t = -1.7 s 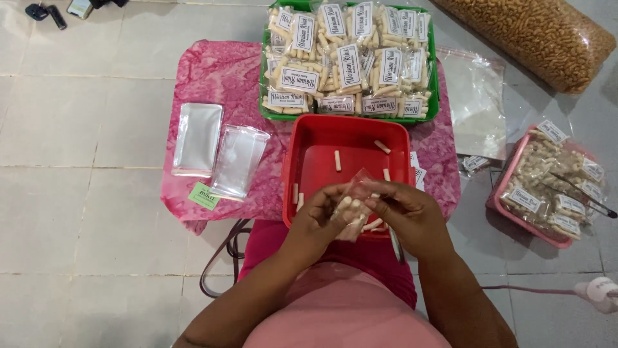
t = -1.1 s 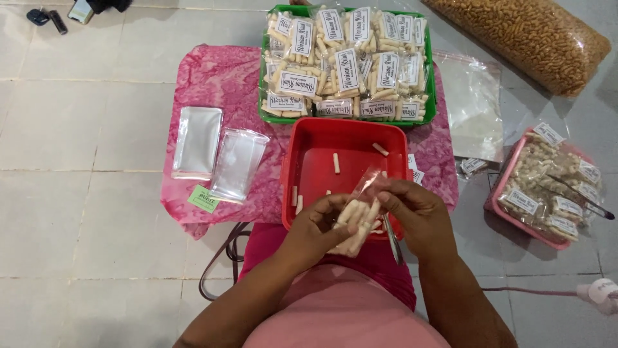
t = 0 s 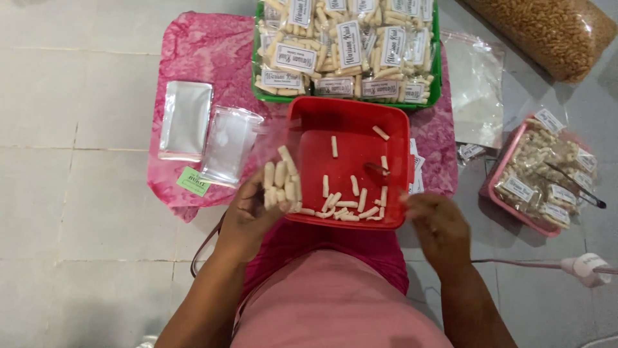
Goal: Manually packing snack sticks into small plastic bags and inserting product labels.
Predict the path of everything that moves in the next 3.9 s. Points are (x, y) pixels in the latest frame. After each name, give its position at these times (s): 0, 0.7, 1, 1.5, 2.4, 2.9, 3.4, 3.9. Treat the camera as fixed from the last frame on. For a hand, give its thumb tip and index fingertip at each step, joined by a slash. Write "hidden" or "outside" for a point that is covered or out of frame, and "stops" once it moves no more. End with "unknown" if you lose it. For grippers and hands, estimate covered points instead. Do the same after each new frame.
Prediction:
small clear plastic bag of snack sticks: (280, 175) (274, 180) (283, 178) (298, 184) (319, 178) (324, 184) (336, 182) (343, 188)
metal spoon: (394, 188) (338, 169) (364, 147) (406, 110) (368, 123) (375, 135) (351, 181) (347, 194)
spoonful of white snack sticks: hidden (309, 194) (335, 167) (364, 126) (344, 143) (342, 158) (346, 164) (346, 177)
left hand: (287, 205)/(270, 165) (275, 205)/(261, 171) (277, 203)/(267, 172) (282, 211)/(284, 176) (298, 210)/(300, 172) (309, 211)/(315, 170) (320, 208)/(327, 169) (332, 212)/(337, 174)
right hand: (411, 214)/(401, 212) (366, 152)/(357, 149) (413, 123)/(406, 117) (482, 83)/(476, 73) (476, 73)/(474, 60) (475, 75)/(467, 67) (483, 128)/(490, 115) (480, 120)/(481, 104)

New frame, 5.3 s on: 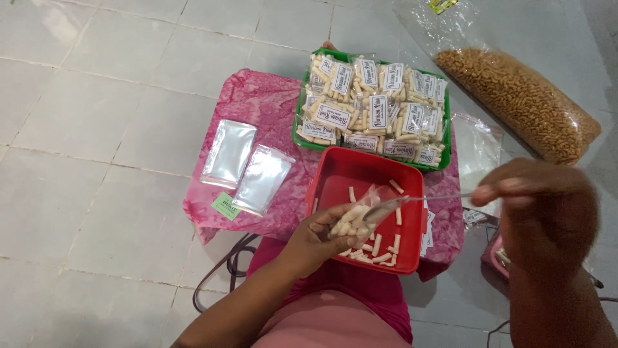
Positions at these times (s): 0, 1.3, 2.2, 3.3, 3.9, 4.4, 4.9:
small clear plastic bag of snack sticks: (359, 221) (362, 219) (364, 222) (351, 221) (335, 211) (365, 239) (369, 233)
metal spoon: (436, 197) (450, 188) (453, 198) (425, 192) (379, 256) (394, 251) (394, 251)
left hand: (353, 245)/(358, 208) (351, 246)/(357, 211) (351, 244)/(358, 209) (346, 232)/(355, 216) (334, 228)/(337, 208) (366, 262)/(360, 242) (372, 253)/(365, 219)
right hand: (506, 199)/(514, 181) (563, 203)/(559, 183) (556, 202)/(550, 186) (515, 199)/(503, 186) (405, 293)/(400, 282) (392, 250)/(403, 208) (380, 235)/(385, 225)

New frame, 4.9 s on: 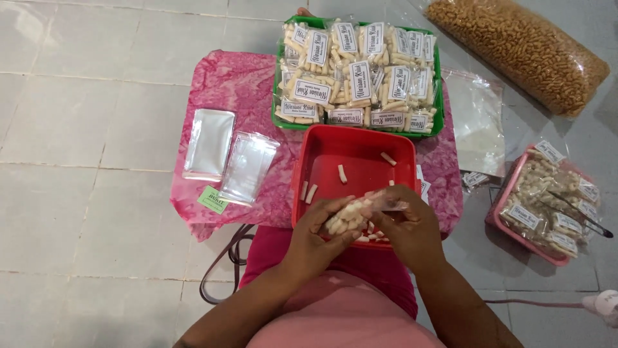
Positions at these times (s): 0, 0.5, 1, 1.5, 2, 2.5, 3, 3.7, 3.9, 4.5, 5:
small clear plastic bag of snack sticks: (356, 213) (355, 211) (304, 189) (333, 200) (326, 186) (340, 184) (335, 188) (337, 204) (337, 204) (347, 207) (353, 201)
white printed product label: hidden hidden hidden (421, 187) (481, 200) (345, 230) (397, 197) (401, 166) (393, 180) (368, 201) (366, 197)
left hand: (361, 234)/(352, 199) (353, 226)/(349, 209) (302, 216)/(301, 186) (320, 226)/(314, 188) (312, 215)/(310, 185) (343, 218)/(329, 185) (327, 210)/(321, 186) (319, 225)/(311, 187) (318, 225)/(310, 185) (327, 224)/(319, 186) (325, 219)/(321, 188)
right hand: (368, 214)/(372, 204) (376, 208)/(370, 198) (427, 196)/(431, 186) (430, 182)/(431, 179) (513, 193)/(535, 192) (353, 218)/(355, 204) (401, 204)/(401, 198) (418, 169)/(410, 158) (407, 178)/(400, 173) (386, 192)/(375, 185) (395, 185)/(383, 170)

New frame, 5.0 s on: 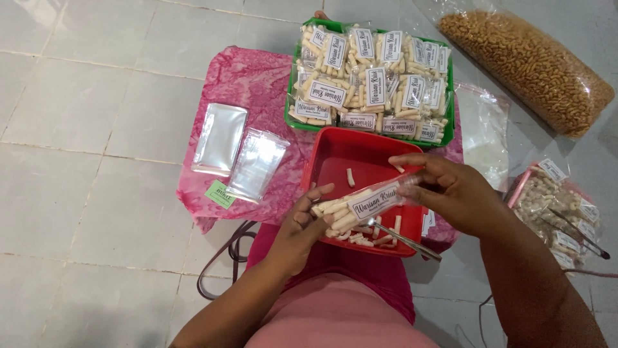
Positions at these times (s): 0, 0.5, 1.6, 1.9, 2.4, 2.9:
small clear plastic bag of snack sticks: (362, 205) (363, 204) (366, 204) (366, 207) (367, 210) (367, 223)
white printed product label: (376, 202) (369, 204) (370, 209) (368, 211) (363, 213) hidden
left hand: (333, 221)/(330, 190) (331, 216)/(331, 192) (348, 229)/(343, 193) (349, 231)/(344, 194) (353, 231)/(355, 196) (358, 257)/(372, 226)
right hand: (406, 192)/(394, 176) (406, 194)/(402, 168) (399, 207)/(408, 187) (395, 211)/(406, 188) (388, 222)/(407, 194) (390, 224)/(389, 207)

